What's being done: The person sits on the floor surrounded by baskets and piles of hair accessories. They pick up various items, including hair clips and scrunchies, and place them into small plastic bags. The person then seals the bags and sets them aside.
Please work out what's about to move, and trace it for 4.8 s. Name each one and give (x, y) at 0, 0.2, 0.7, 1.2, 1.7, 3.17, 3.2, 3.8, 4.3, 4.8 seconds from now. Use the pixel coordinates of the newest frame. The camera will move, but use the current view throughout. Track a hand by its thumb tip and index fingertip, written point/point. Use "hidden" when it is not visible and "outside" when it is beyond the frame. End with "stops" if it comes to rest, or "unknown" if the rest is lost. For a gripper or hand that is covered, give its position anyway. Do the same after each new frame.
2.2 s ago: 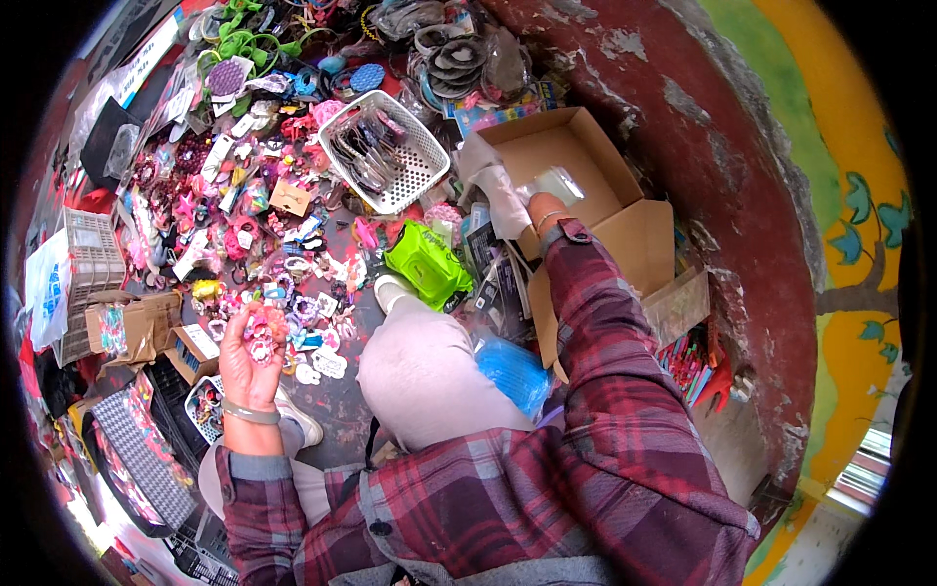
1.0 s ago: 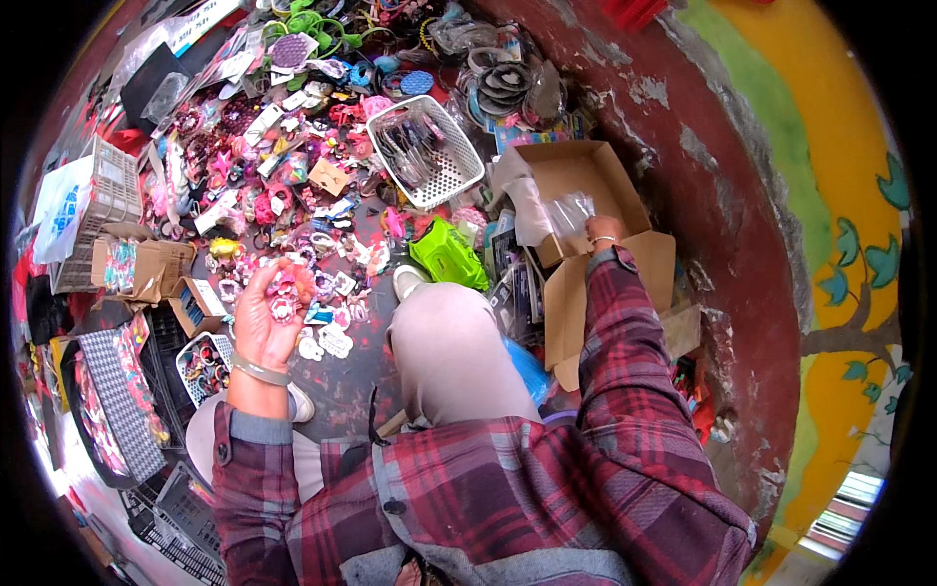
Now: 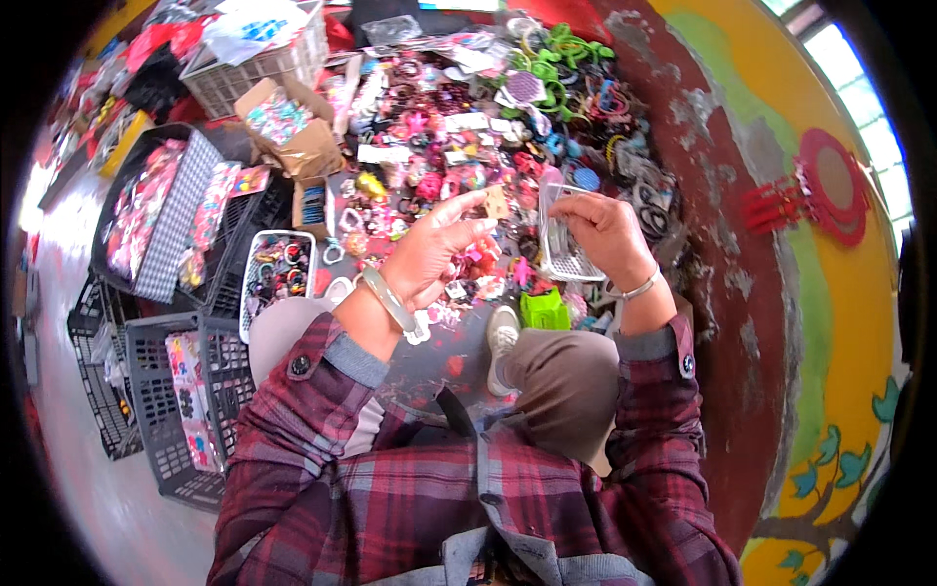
small clear plastic bag: (556, 223) (501, 190) (493, 199) (504, 229) (498, 233) (483, 230) stops
bunch of pink hair ties: (468, 261) (423, 235) (431, 220) (460, 257) (458, 255) (460, 263) stops
left hand: (484, 220)/(488, 200) (431, 192)/(442, 187) (434, 187)/(444, 189) (481, 225)/(488, 227) (475, 228)/(478, 229) (471, 234)/(477, 227) (471, 234)/(477, 227) (483, 235)/(478, 243) (468, 237)/(469, 255) (466, 233)/(472, 254)
right hand: (571, 216)/(559, 211) (550, 183)/(536, 172) (559, 195)/(546, 188) (548, 203)/(523, 200) (518, 226)/(511, 213) (507, 234)/(500, 232) (510, 234)/(503, 232) (505, 259)/(504, 248) (495, 258)/(494, 244) (506, 240)/(502, 232)

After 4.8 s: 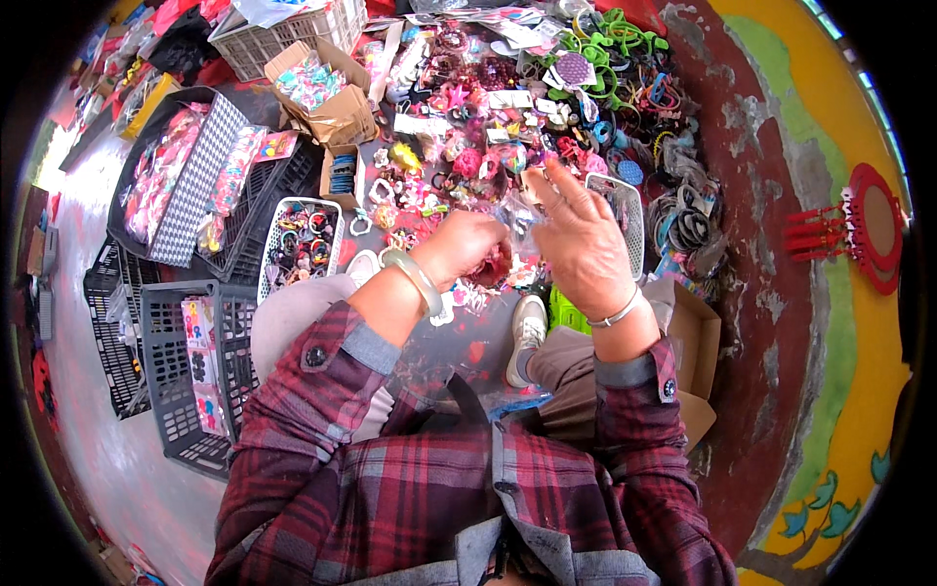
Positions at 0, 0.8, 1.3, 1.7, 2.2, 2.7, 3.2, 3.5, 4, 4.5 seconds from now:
small clear plastic bag: (518, 220) (475, 191) (473, 192) (487, 191) (491, 192) (489, 196) (502, 211) (501, 212) (522, 227) (513, 221)
bunch of pink hair ties: (492, 264) (484, 230) (476, 229) (489, 241) hidden hidden hidden hidden hidden hidden
peach hair tie: hidden (501, 222) (540, 213) (480, 308) (514, 218) (524, 202) (518, 214) (517, 216) (536, 232) (527, 228)
left hand: (505, 226)/(508, 249) (478, 193)/(497, 202) (474, 190)/(485, 205) (498, 203)/(500, 221) (508, 219)/(510, 229) (504, 214)/(508, 231) (518, 221)/(524, 241) (522, 223)/(526, 240) (534, 246)/(540, 259) (532, 242)/(538, 255)
right hand: (549, 241)/(545, 231) (507, 223)/(508, 218) (562, 206)/(555, 196) (503, 316)/(503, 289) (534, 229)/(537, 210) (542, 220)/(550, 210) (543, 231)/(548, 217) (549, 223)/(561, 191) (549, 237)/(549, 219) (547, 231)/(549, 206)

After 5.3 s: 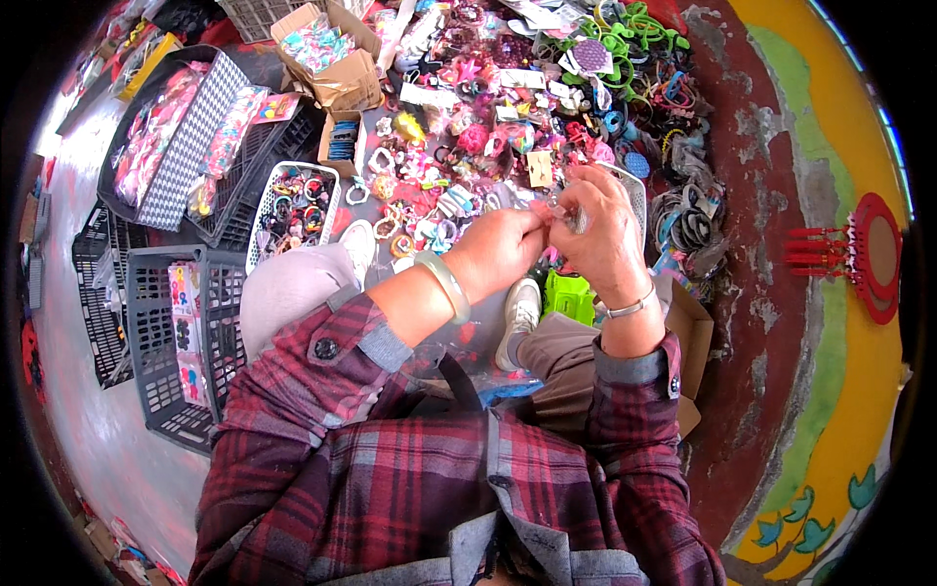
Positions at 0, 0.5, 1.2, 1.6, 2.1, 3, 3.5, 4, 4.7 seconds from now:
small clear plastic bag: (527, 204) (526, 198) (521, 199) (522, 199) (494, 161) (493, 173) (520, 196) (509, 190) (503, 187)
pink hair tie: hidden hidden hidden hidden hidden (556, 197) (538, 197) (543, 215) (519, 194)
left hand: (546, 232)/(545, 238) (543, 226)/(537, 234) (545, 228)/(546, 230) (538, 217)/(544, 229) (507, 174)/(525, 178) (530, 204)/(529, 217) (544, 228)/(541, 233) (539, 231)/(537, 236) (534, 231)/(532, 233)
right hand: (558, 217)/(570, 202) (558, 216)/(561, 198) (557, 208)/(554, 195) (574, 201)/(563, 185) (514, 231)/(523, 189) (570, 204)/(570, 188) (552, 204)/(553, 191) (562, 223)/(547, 218) (558, 207)/(537, 190)

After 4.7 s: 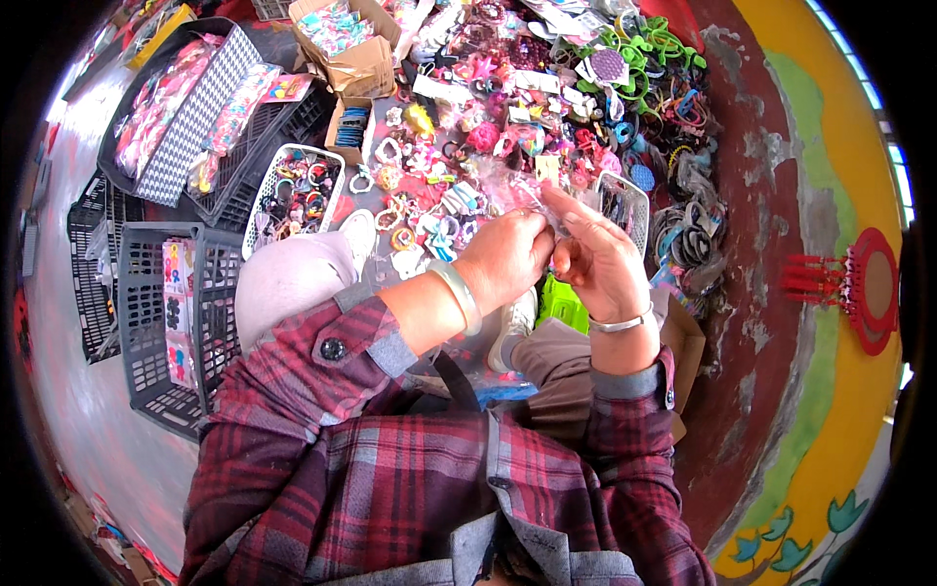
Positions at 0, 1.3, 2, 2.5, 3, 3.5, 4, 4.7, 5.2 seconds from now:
small clear plastic bag: (520, 190) (524, 195) (515, 200) (514, 151) (532, 163) (527, 191) (530, 203) (558, 169) (572, 168)
bunch of pink hair ties: hidden hidden hidden (513, 219) (511, 232) hidden hidden (530, 228) (490, 202)
pink and white hair tie: hidden hidden hidden (521, 210) (573, 215) (565, 210) (557, 226) hidden hidden
left hand: (547, 237)/(543, 240) (539, 243)/(535, 243) (525, 218)/(525, 226) (518, 172)/(539, 186) (524, 184)/(537, 199) (538, 216)/(541, 232) (546, 231)/(544, 247) (542, 188)/(556, 209) (515, 151)/(527, 163)
right hand: (575, 216)/(553, 197) (560, 235)/(540, 204) (572, 234)/(550, 214) (534, 223)/(530, 225) (589, 215)/(590, 209) (584, 222)/(582, 205) (576, 227)/(573, 219) (567, 227)/(577, 175) (577, 200)/(563, 183)

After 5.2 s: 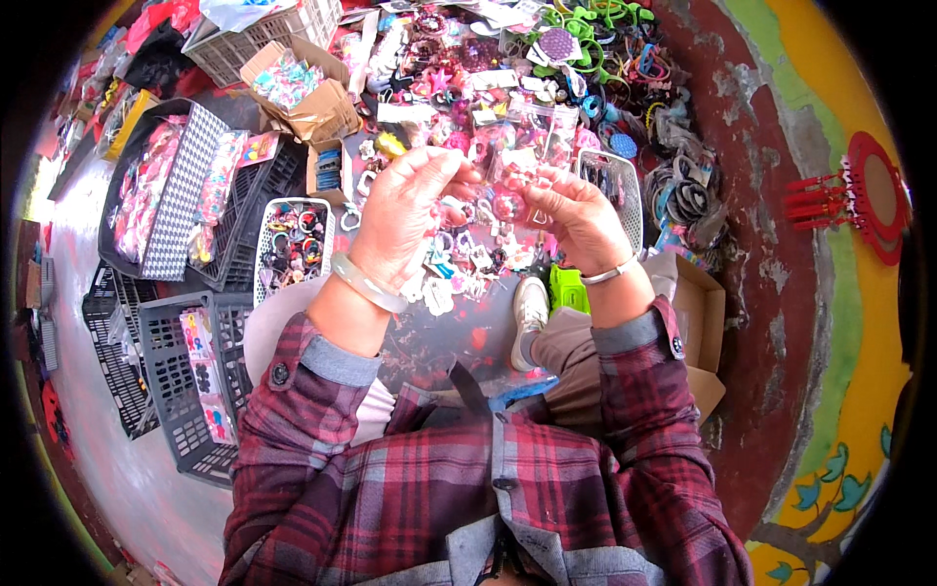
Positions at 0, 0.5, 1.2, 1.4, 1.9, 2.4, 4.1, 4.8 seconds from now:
small clear plastic bag: (520, 158) (510, 162) (461, 148) (458, 140) (536, 206) (545, 221) (532, 221) (526, 180)
bunch of pink hair ties: (445, 214) (477, 235) (458, 214) (459, 218) (524, 237) (531, 247) (531, 235) (525, 194)
pink and white hair tie: hidden hidden hidden (461, 222) (580, 174) (559, 205) (538, 217) hidden
left hand: (455, 160)/(472, 167) (501, 191)/(511, 189) (453, 156)/(467, 157) (457, 158)/(472, 158) (521, 222)/(530, 215) (526, 240)/(534, 231) (522, 237)/(534, 224) (505, 199)/(519, 193)
right hand: (535, 188)/(520, 175) (530, 191)/(514, 183) (468, 229)/(474, 205) (468, 233)/(470, 212) (611, 185)/(609, 162) (576, 214)/(573, 198) (567, 216)/(561, 213) (582, 170)/(578, 149)

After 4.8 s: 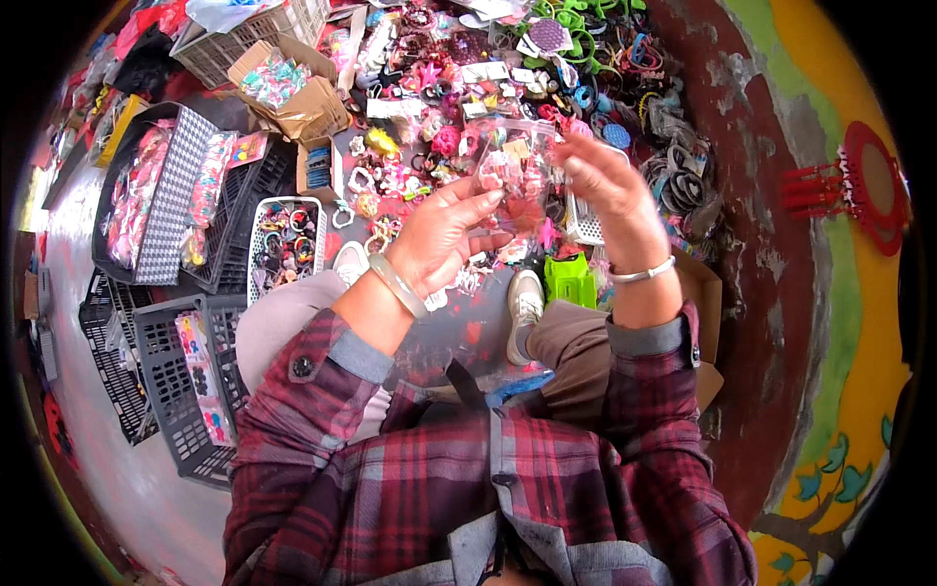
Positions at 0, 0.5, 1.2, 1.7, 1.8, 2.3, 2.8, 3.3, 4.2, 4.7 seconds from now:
small clear plastic bag: (515, 173) (524, 169) (516, 173) (507, 173) (512, 174) (506, 181) (497, 187) (500, 193) (526, 185) (455, 174)
bunch of pink hair ties: (514, 188) (521, 184) (515, 193) (508, 193) (511, 193) (504, 196) (489, 202) (494, 203) (504, 204) (456, 181)
left hand: (494, 193)/(508, 187) (494, 184)/(517, 177) (490, 168)/(496, 165) (474, 158)/(494, 164) (478, 159)/(499, 166) (480, 161)/(500, 155) (468, 158)/(488, 155) (498, 184)/(517, 181) (490, 181)/(510, 180) (413, 140)/(437, 134)
right hand: (572, 162)/(568, 140) (555, 163)/(538, 160) (539, 164)/(525, 157) (520, 177)/(519, 173) (522, 176)/(521, 174) (519, 187)/(513, 185) (534, 172)/(542, 154) (515, 192)/(510, 177) (576, 151)/(577, 144) (592, 223)/(582, 215)

